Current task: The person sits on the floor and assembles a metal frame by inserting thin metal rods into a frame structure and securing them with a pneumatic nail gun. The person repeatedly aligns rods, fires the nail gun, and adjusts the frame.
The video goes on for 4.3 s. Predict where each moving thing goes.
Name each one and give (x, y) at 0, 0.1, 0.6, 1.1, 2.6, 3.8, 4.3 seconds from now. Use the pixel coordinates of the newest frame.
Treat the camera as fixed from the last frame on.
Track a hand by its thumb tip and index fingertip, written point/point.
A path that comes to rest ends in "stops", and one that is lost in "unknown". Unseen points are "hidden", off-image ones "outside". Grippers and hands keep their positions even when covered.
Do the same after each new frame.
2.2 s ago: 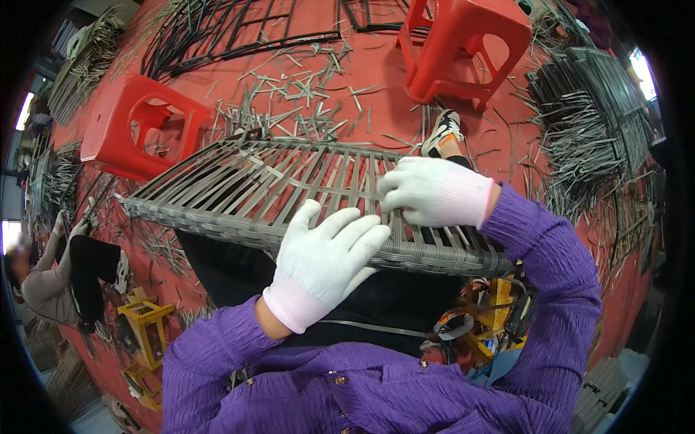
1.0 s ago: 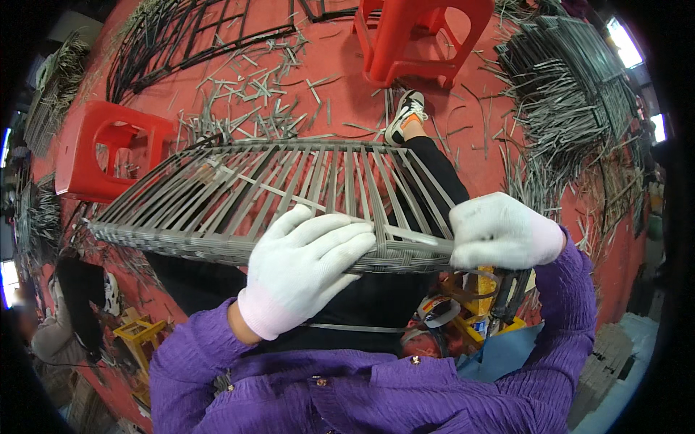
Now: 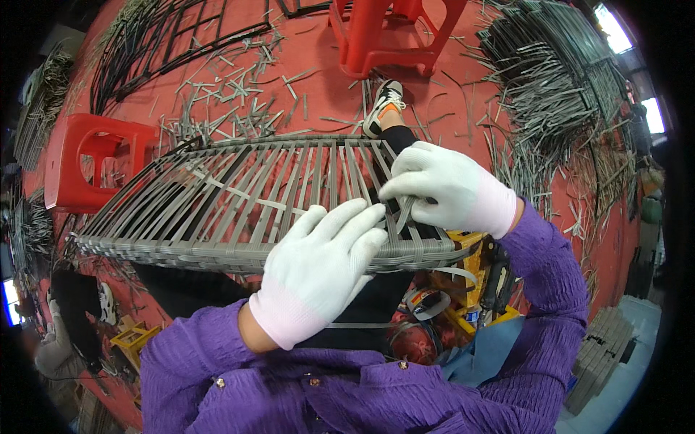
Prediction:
metal frame panel with gray woven strips: (277, 201) (278, 200) (274, 206) (280, 201) (269, 201) (269, 203) (253, 138)
left hand: (361, 275)/(377, 233) (360, 274)/(379, 232) (359, 267)/(385, 231) (394, 269)/(418, 232) (402, 259)/(428, 229) (236, 264)/(237, 233) (115, 76)/(127, 43)
right hand: (414, 203)/(401, 198) (424, 210)/(413, 210) (541, 185)/(549, 189) (467, 230)/(459, 221) (451, 203)/(442, 199) (551, 230)/(555, 226) (411, 246)/(414, 190)

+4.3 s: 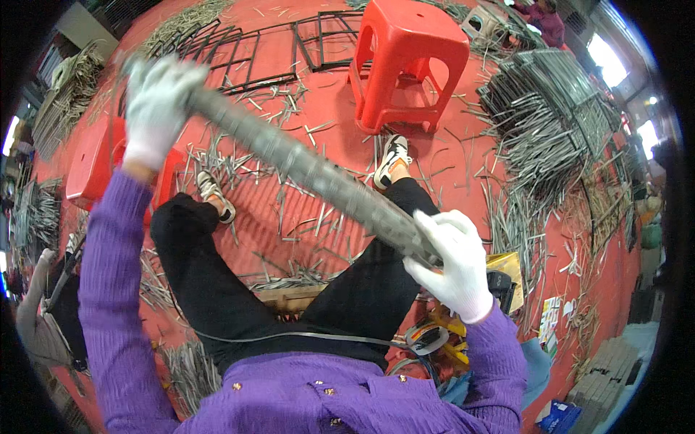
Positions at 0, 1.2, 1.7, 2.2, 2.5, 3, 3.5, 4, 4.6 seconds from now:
metal frame panel with gray woven strips: (304, 168) (233, 129) (250, 116) (221, 119) (238, 118) (244, 148) (244, 153) (260, 154) (276, 140)
black pneumatic nail gun: (501, 289) (501, 289) (501, 289) (501, 289) (501, 289) (501, 289) (501, 289) (501, 294) (470, 282)
left hand: (184, 93)/(202, 69) (232, 190)/(239, 174) (254, 197)/(262, 164) (239, 189)/(257, 169) (230, 191)/(255, 172) (254, 226)/(269, 229) (251, 229)/(260, 246) (262, 226)/(280, 240) (284, 209)/(304, 216)
right hand: (414, 262)/(416, 215) (280, 209)/(269, 207) (264, 232)/(276, 192) (231, 221)/(222, 230) (237, 257)/(238, 254) (230, 289)/(233, 291) (269, 337)/(263, 327) (485, 323)/(502, 320) (460, 311)/(460, 293)

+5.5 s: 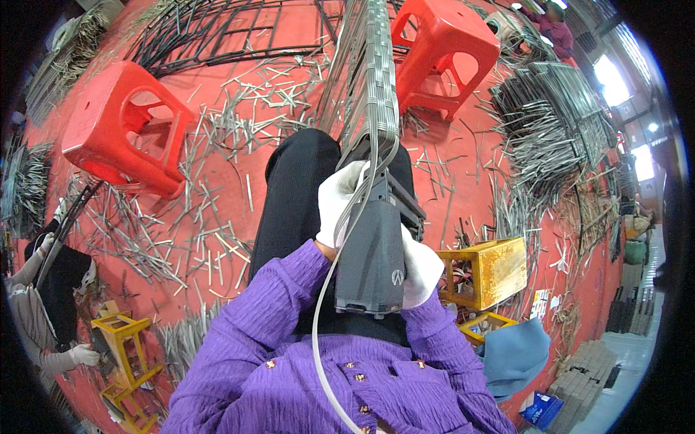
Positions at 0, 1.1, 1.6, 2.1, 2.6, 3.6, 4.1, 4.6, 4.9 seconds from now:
metal frame panel with gray woven strips: (367, 98) (358, 82) (365, 89) (340, 96) (331, 105) (341, 99) (346, 89) (350, 43) (357, 13)
black pneumatic nail gun: (375, 250) (505, 267) (504, 268) (505, 276) stops
metal scissors: hidden hidden hidden hidden (424, 260) (408, 182) (437, 212) hidden hidden
left hand: (379, 179)/(381, 174) (352, 138)/(324, 88) (315, 112)/(296, 82) (299, 128)/(266, 86) (320, 182)/(297, 162) (338, 189)/(345, 200) (336, 181)/(301, 117) (387, 81)/(374, 76) outside
right hand: (371, 264)/(395, 217) (500, 276)/(514, 265) (494, 275)/(512, 264) (366, 302)/(370, 301) (421, 281)/(423, 266) (403, 202)/(391, 191) (429, 227)/(426, 220) (356, 181)/(359, 169) (349, 93)/(345, 97)

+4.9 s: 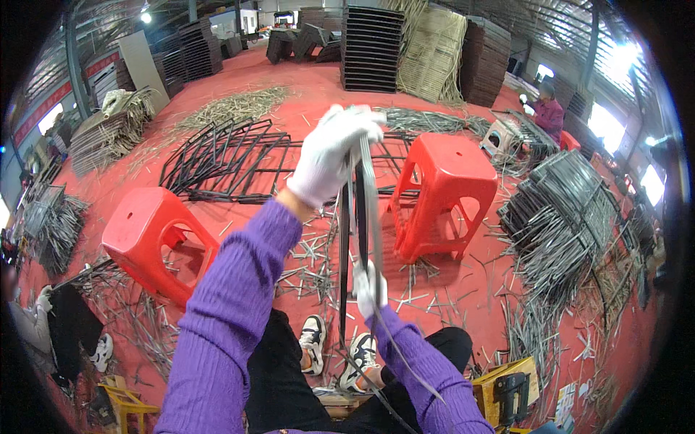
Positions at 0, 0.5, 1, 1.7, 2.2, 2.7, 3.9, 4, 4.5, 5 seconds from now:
metal frame panel with gray woven strips: (356, 206) (344, 243) (363, 283) (347, 298) (345, 296) (339, 294) (345, 288) stops
left hand: (370, 142)/(376, 137) (360, 183)/(370, 169) (375, 242)/(392, 228) (372, 265)/(378, 257) (362, 260)/(366, 252) (355, 252)/(364, 250) (368, 237)/(379, 243) (367, 252)/(379, 230) (366, 271)/(362, 215) (335, 277)/(338, 259)
right hand: (356, 268)/(354, 270) (366, 169)/(355, 175) (399, 236)/(383, 257) (364, 276)/(358, 282) (364, 255)/(364, 240) (356, 253)/(362, 239) (338, 300)/(347, 299) (355, 303)/(359, 310) (344, 271)/(346, 251) (377, 295)/(381, 282)

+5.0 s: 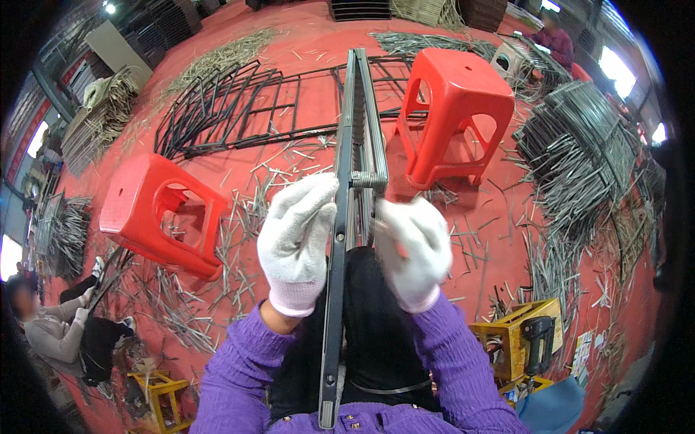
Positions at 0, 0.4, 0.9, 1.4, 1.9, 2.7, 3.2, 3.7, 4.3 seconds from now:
metal frame panel with gray woven strips: (350, 217) (353, 226) (350, 226) (347, 221) (342, 219) (351, 268) (344, 248) (352, 237) (345, 234)
black pneumatic nail gun: (539, 343) (538, 338) (547, 322) (465, 194) (413, 168) (543, 341) (541, 351) stops
metal scissors: hidden hidden hidden hidden hidden hidden hidden (446, 334) (392, 314)
left hand: (332, 210)/(333, 186) (346, 239)/(346, 221) (359, 249)/(360, 232) (372, 256)/(371, 239) (370, 253)/(368, 244) (308, 247)/(294, 200) (295, 252)/(277, 208) (325, 240)/(317, 212) (325, 247)/(317, 218)
right hand: (390, 229)/(393, 211) (528, 349)/(542, 345) (540, 336)/(542, 332) (504, 269)/(500, 251) (476, 236)/(497, 247) (534, 343)/(550, 336) (435, 348)/(447, 347) (456, 357)/(445, 333) (413, 343)/(394, 312)

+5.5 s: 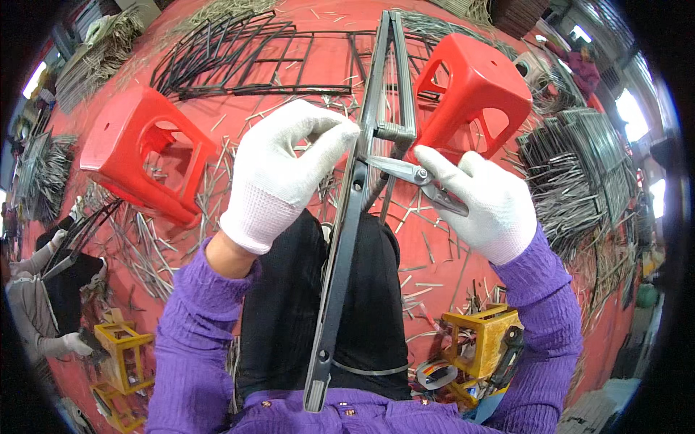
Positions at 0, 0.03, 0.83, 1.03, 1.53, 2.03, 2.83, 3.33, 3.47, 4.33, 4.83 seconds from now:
metal frame panel with gray woven strips: (361, 190) (359, 190) (365, 196) (358, 193) (347, 196) (316, 140) (248, 139) (292, 174) (327, 163) (301, 148) (346, 132)
left hand: (340, 134)/(344, 132) (340, 134)/(343, 131) (358, 167)/(373, 146) (342, 156)/(350, 165) (397, 112)/(357, 55) (341, 36)/(337, 15) (110, 112)/(110, 100) (212, 152)/(175, 99) (310, 278)/(282, 208) (287, 144)/(289, 118) (387, 220)/(369, 162)
right hand: (435, 198)/(421, 148) (434, 201)/(421, 152) (383, 333)/(392, 326) (381, 336)/(389, 332) (387, 308)/(391, 304) (398, 319)/(398, 316) (378, 194)/(390, 119) (338, 131)/(348, 87) (311, 107)/(317, 85) (438, 227)/(430, 218) (556, 261)/(564, 207)

